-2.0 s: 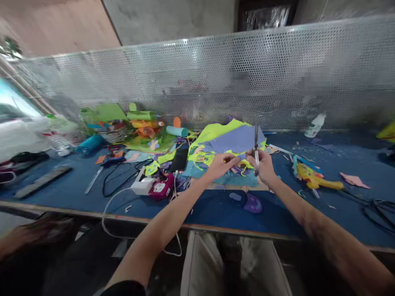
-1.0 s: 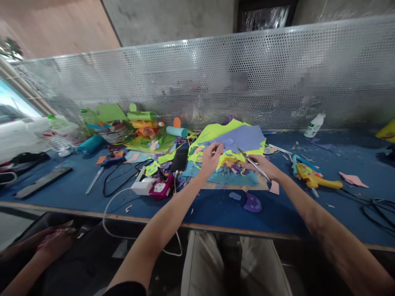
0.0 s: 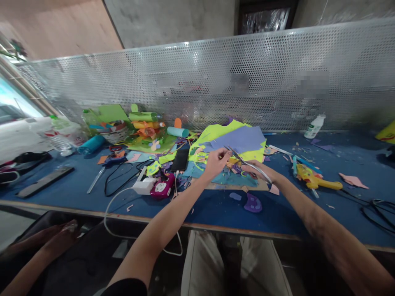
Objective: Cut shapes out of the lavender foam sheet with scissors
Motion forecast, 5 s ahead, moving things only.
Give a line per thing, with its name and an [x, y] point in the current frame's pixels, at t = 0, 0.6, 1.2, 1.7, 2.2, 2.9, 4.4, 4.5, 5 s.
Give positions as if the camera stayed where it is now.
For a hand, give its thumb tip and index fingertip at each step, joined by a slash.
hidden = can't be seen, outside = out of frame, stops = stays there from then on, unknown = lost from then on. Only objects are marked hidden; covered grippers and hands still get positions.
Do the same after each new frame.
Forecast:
metal scissors: [246, 163] [246, 163] [245, 164] [243, 165] [243, 164] [243, 164] [259, 146] stops
small lavender foam piece: [229, 152] [229, 152] [227, 150] [225, 150] [226, 151] [227, 152] [239, 159] stops
left hand: [232, 151]/[229, 159] [231, 152]/[228, 159] [229, 151]/[224, 159] [229, 154]/[223, 161] [228, 152]/[223, 161] [229, 153]/[226, 161] [240, 159]/[234, 169] [239, 159]/[234, 168] [238, 158]/[230, 165]

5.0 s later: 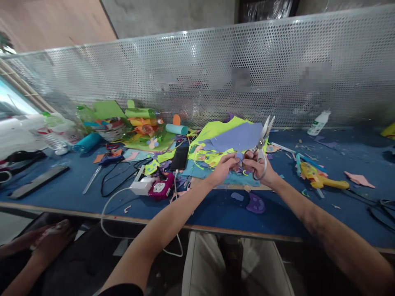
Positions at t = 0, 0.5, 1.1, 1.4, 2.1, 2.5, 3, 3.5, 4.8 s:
small lavender foam piece: [240, 157] [231, 150] [241, 156] [240, 155] [241, 157] [242, 156] [242, 156] [238, 157] [229, 147]
left hand: [241, 157]/[231, 164] [235, 151]/[229, 160] [242, 160]/[234, 167] [242, 159]/[234, 166] [243, 157]/[237, 166] [243, 158]/[238, 166] [242, 157]/[237, 164] [240, 156]/[237, 159] [229, 146]/[230, 152]
right hand: [244, 161]/[252, 159] [249, 152]/[254, 152] [243, 159]/[251, 156] [244, 159]/[251, 156] [243, 161]/[251, 159] [246, 159]/[254, 157] [245, 159]/[253, 157] [247, 154]/[254, 155] unknown

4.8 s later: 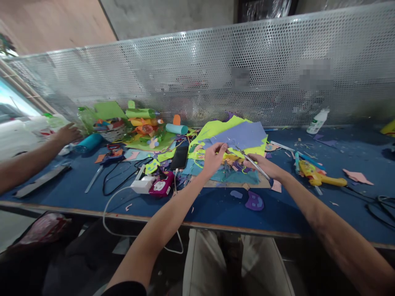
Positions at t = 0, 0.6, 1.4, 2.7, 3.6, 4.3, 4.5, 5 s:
metal scissors: hidden [248, 161] [251, 162] [255, 147] [243, 162] stops
small lavender foam piece: [228, 146] [229, 148] [228, 145] [239, 155] [227, 147] stops
left hand: [228, 144]/[229, 150] [232, 148]/[231, 156] [228, 145]/[228, 153] [239, 157]/[242, 155] [230, 147]/[226, 153] stops

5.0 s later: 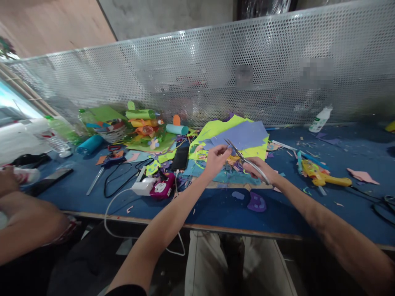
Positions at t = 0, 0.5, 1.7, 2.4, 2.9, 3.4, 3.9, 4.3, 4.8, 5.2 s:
metal scissors: [246, 161] [256, 149] [255, 151] [243, 162] [243, 161] [244, 163] [254, 150] [256, 148] [251, 155] [247, 161]
small lavender foam piece: [230, 148] [230, 147] [236, 151] [228, 148] [229, 148] [228, 148] [233, 151] [239, 156] [230, 149] [229, 150]
left hand: [234, 148]/[230, 154] [232, 146]/[231, 150] [239, 152]/[236, 159] [233, 147]/[229, 156] [233, 147]/[229, 155] [232, 146]/[228, 154] [236, 153]/[230, 159] [240, 157]/[233, 163] [233, 149]/[227, 158] [232, 148]/[226, 158]
right hand: [241, 165]/[245, 171] [251, 151]/[247, 158] [245, 155]/[247, 161] [239, 166]/[241, 171] [239, 165]/[240, 170] [237, 164]/[240, 170] [245, 154]/[248, 160] [244, 157]/[248, 155] [243, 159]/[248, 163] [240, 166]/[243, 168]

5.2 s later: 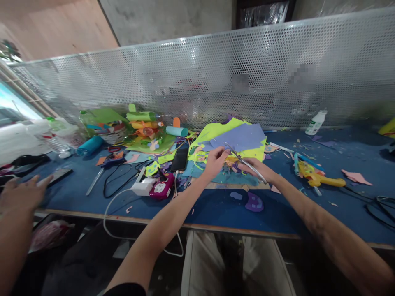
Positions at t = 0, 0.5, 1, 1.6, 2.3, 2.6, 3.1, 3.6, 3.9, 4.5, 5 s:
metal scissors: [244, 162] [244, 162] [244, 162] [244, 161] [244, 162] [250, 155] hidden hidden hidden hidden hidden
small lavender foam piece: [228, 151] [228, 151] [229, 151] [231, 151] [230, 152] [223, 149] [238, 159] stops
left hand: [230, 150]/[225, 159] [230, 150]/[226, 158] [232, 152]/[226, 161] [233, 152]/[228, 163] [232, 151]/[228, 161] [226, 149]/[222, 157] [237, 162]/[233, 168] [239, 164]/[234, 170] [236, 162]/[232, 168] [240, 169]/[239, 168] [239, 170]/[240, 158]
right hand: [238, 166]/[241, 169] [238, 165]/[241, 171] [238, 165]/[242, 170] [238, 165]/[241, 171] [237, 164]/[242, 171] [247, 162]/[255, 163] [241, 163]/[240, 160] [241, 166]/[241, 165] [245, 168]/[242, 171] [244, 163]/[241, 164] [243, 166]/[245, 169]

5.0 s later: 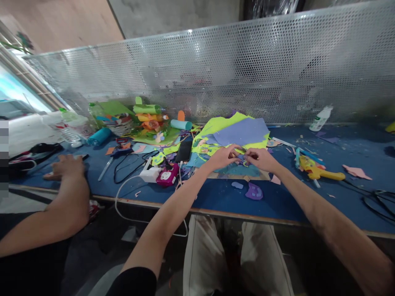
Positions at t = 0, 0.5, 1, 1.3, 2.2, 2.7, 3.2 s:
left hand: [240, 161]/[242, 150] [243, 163]/[244, 153] [243, 159]/[245, 155] [245, 166]/[238, 167] [243, 166]/[238, 167] [231, 150]/[225, 145] [235, 148]/[230, 148]

